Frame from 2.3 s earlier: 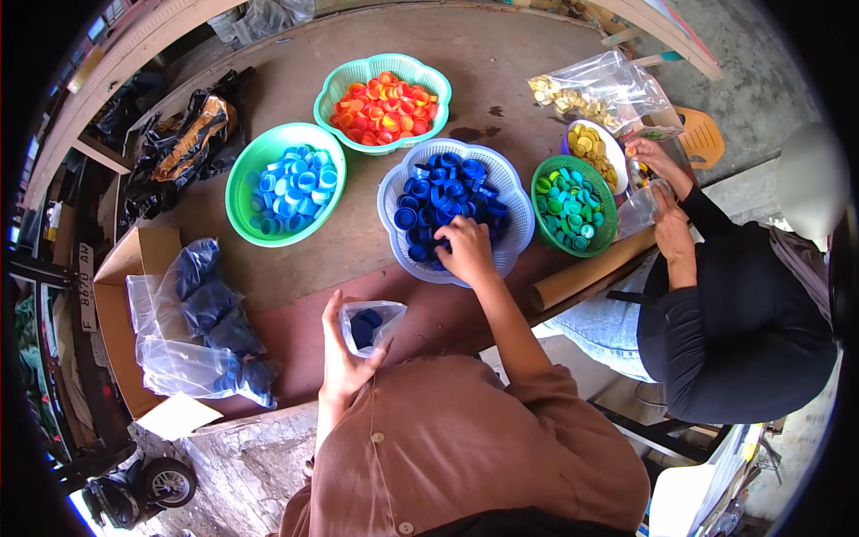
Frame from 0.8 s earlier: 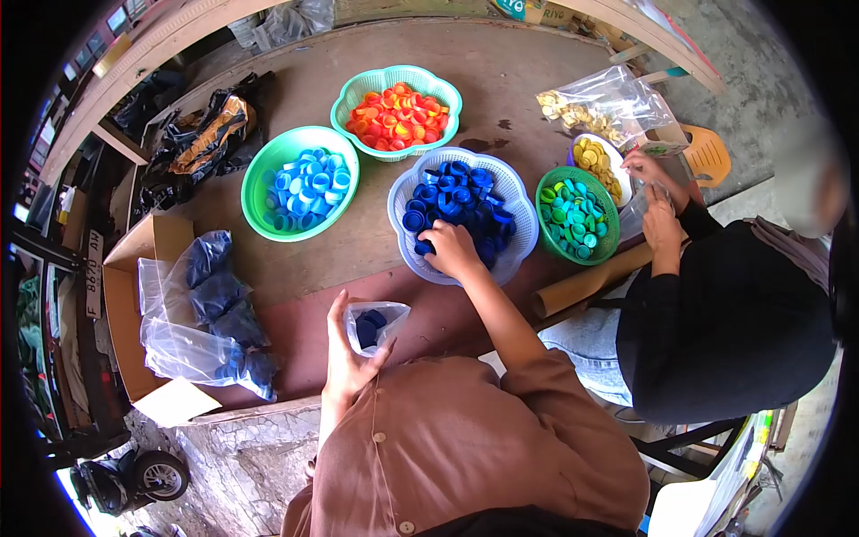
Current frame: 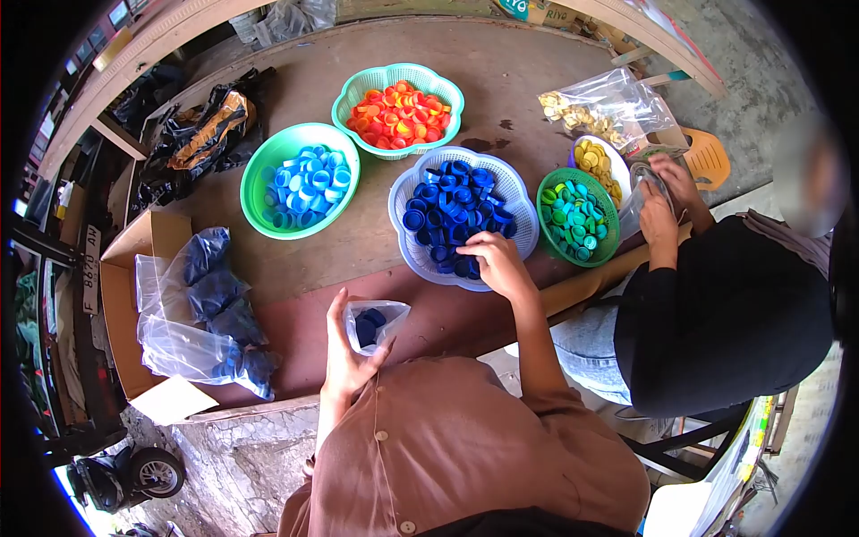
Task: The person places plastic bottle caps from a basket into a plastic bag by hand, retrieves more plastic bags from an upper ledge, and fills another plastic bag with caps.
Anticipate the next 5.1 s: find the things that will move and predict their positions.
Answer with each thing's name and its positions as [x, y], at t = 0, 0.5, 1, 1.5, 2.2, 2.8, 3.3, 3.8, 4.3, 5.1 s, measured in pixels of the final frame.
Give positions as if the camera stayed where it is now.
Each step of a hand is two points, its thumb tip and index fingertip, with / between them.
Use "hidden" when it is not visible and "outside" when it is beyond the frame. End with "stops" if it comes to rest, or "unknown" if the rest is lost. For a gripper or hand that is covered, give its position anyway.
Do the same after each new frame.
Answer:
clear plastic bag of dark blue caps: [373, 326] [372, 325] [376, 325] [373, 326] [374, 328] [371, 335] [381, 337] [380, 333] [382, 324] [392, 317]
left hand: [389, 342]/[343, 290] [389, 342]/[341, 290] [392, 342]/[347, 290] [390, 342]/[343, 291] [390, 343]/[343, 292] [395, 347]/[348, 298] [396, 349]/[348, 303] [395, 345]/[346, 301] [398, 336]/[349, 290] [405, 332]/[359, 283]
right hand: [477, 254]/[458, 249] [437, 258]/[443, 254] [481, 232]/[476, 248] [447, 265]/[447, 254] [482, 250]/[474, 259] [391, 331]/[391, 314] [445, 243]/[452, 238] [436, 244]/[440, 225] [483, 221]/[456, 239] [427, 246]/[431, 240]

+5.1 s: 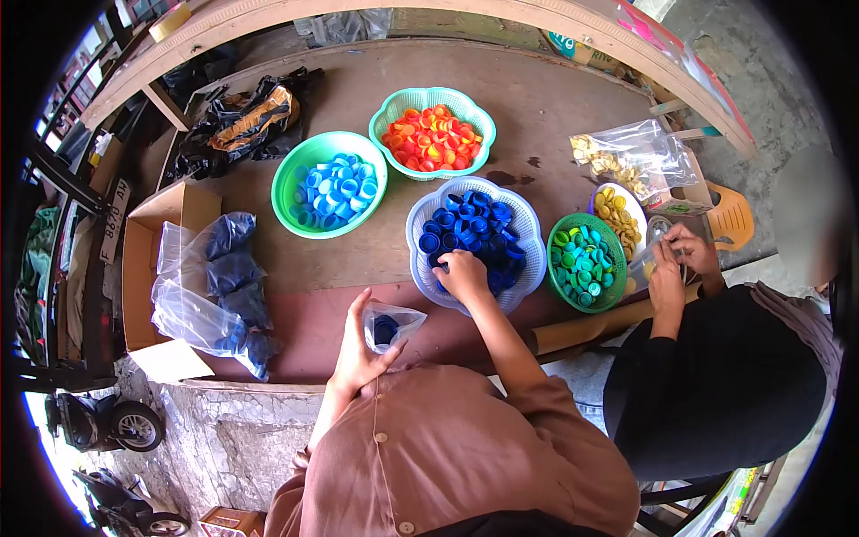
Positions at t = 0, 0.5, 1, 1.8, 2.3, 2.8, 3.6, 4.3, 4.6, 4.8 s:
blue bottle cap: hidden hidden hidden hidden hidden hidden hidden [392, 319] [422, 289] [416, 295]
right hand: [436, 267]/[442, 263] [463, 263]/[467, 273] [399, 320]/[401, 320] [438, 270]/[450, 266] [474, 276]/[474, 274] [459, 294]/[469, 289] [453, 249]/[453, 247] [393, 335]/[402, 329] [441, 288]/[435, 297] [427, 300]/[423, 301]

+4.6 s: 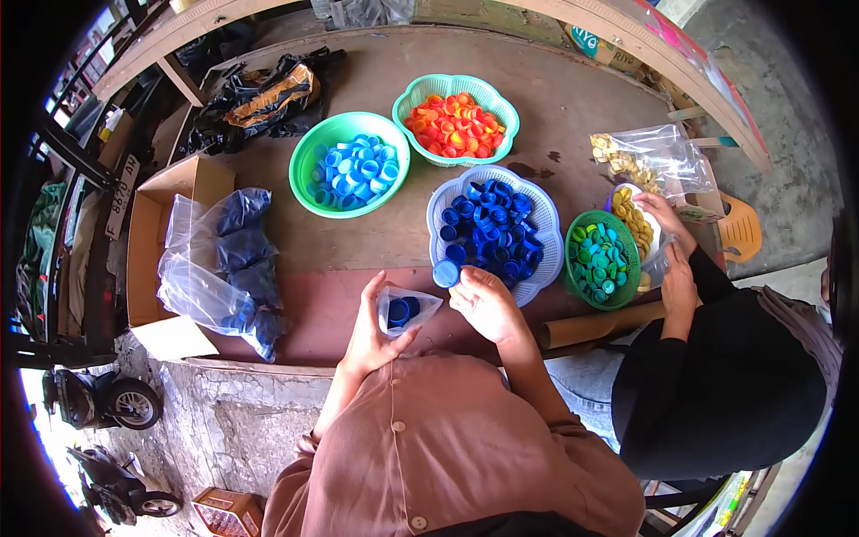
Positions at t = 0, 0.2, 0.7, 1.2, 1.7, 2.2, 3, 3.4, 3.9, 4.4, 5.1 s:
clear plastic bag of dark blue caps: [404, 310] [403, 310] [403, 312] [395, 317] [395, 313] [404, 321] [401, 303] [412, 321] [430, 320] [407, 329] [394, 306]
left hand: [416, 330]/[382, 273] [415, 330]/[381, 273] [415, 334]/[384, 277] [366, 321]/[360, 279] [384, 317]/[373, 282] [396, 323]/[397, 302] [394, 322]/[387, 285] [420, 346]/[408, 284] [411, 337]/[410, 314] [401, 332]/[401, 316] [393, 315]/[405, 319]
right hand: [465, 274]/[459, 283] [450, 285]/[446, 286] [418, 308]/[426, 292] [419, 288]/[404, 288] [411, 296]/[409, 273] [420, 293]/[416, 276] [413, 303]/[418, 291] [417, 307]/[421, 296] [459, 308]/[453, 275] [448, 317]/[445, 296] [526, 201]/[533, 183]

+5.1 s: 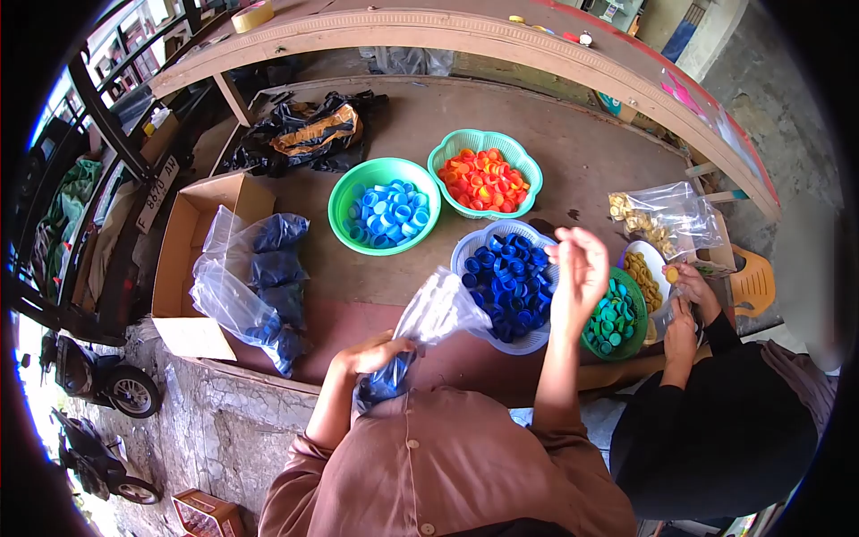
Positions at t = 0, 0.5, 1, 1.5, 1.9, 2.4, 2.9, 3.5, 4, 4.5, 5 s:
clear plastic bag of dark blue caps: [415, 336] [410, 344] [384, 302] [272, 266] stops
stack of empty clear plastic bags: [737, 143] [737, 143] [737, 143] [737, 143] [737, 143] [737, 143] [737, 143] [737, 143] [737, 143] [737, 143] [755, 137]
left hand: [412, 345]/[422, 352] [403, 354]/[414, 342] [380, 305]/[393, 303] [258, 256]/[263, 247] [207, 272]/[198, 271] [315, 298]/[316, 292] [417, 320]/[403, 305] [440, 313]/[426, 294] [466, 304]/[463, 288] [456, 307]/[454, 295] [459, 306]/[457, 294]
right hand: [538, 252]/[545, 236] [479, 328]/[478, 321] [512, 306]/[516, 296] [520, 328]/[523, 318] [521, 328]/[526, 320] [521, 326]/[521, 319] [658, 188]/[664, 185] [748, 176]/[757, 165] [753, 176]/[755, 165] [728, 139]/[738, 130] [764, 144]/[767, 141]

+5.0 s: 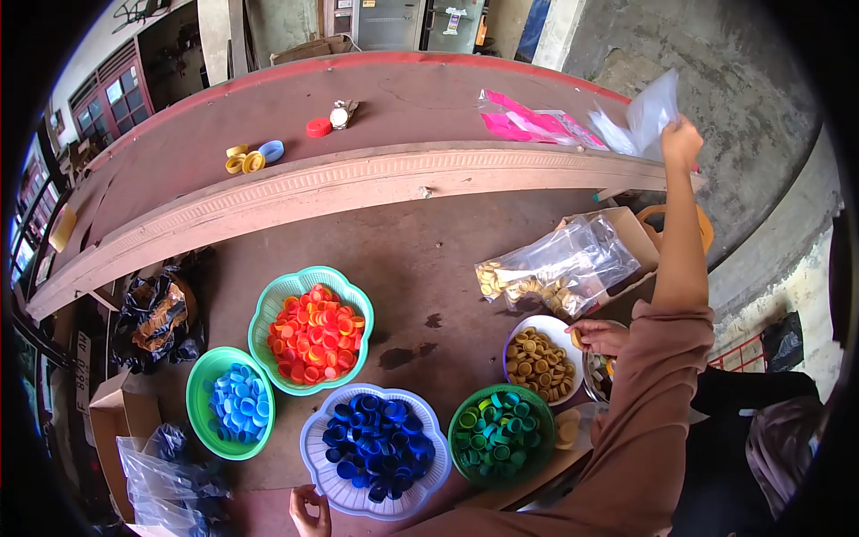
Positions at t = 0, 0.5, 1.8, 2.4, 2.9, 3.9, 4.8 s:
stack of empty clear plastic bags: [654, 114] [233, 372] outside stops
single empty clear plastic bag: hidden hidden outside outside outside [321, 536] outside
left hand: [322, 499]/[315, 491] [276, 528]/[276, 506] outside outside outside outside outside
right hand: [670, 121]/[672, 112] [268, 482]/[203, 417] outside outside outside [343, 521]/[335, 512] [334, 526]/outside

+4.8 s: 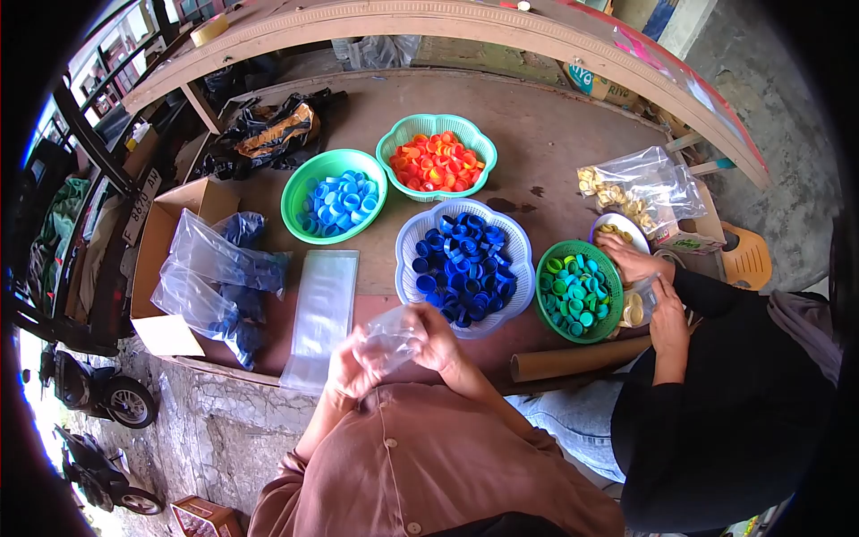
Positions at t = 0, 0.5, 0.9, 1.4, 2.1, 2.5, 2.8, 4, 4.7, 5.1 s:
single empty clear plastic bag: [389, 340] [382, 362] [364, 352] [384, 344] [313, 292] [351, 280] [365, 295] [355, 298] [371, 311] [346, 302]
left hand: [358, 331]/[379, 334] [356, 352]/[393, 331] [340, 332]/[359, 346] [376, 354]/[367, 321] [303, 331]/[294, 329] [374, 341]/[337, 322] [347, 332]/[344, 313] [335, 319]/[328, 287] [345, 315]/[342, 305] [385, 344]/[369, 329]
right hand: [412, 306]/[410, 321] [402, 313]/[394, 332] [394, 315]/[386, 339] [407, 302]/[379, 324] [397, 313]/[402, 296] [377, 334]/[381, 281] [400, 308]/[393, 285] [394, 330]/[373, 298] [395, 322]/[392, 305] [393, 325]/[383, 299]

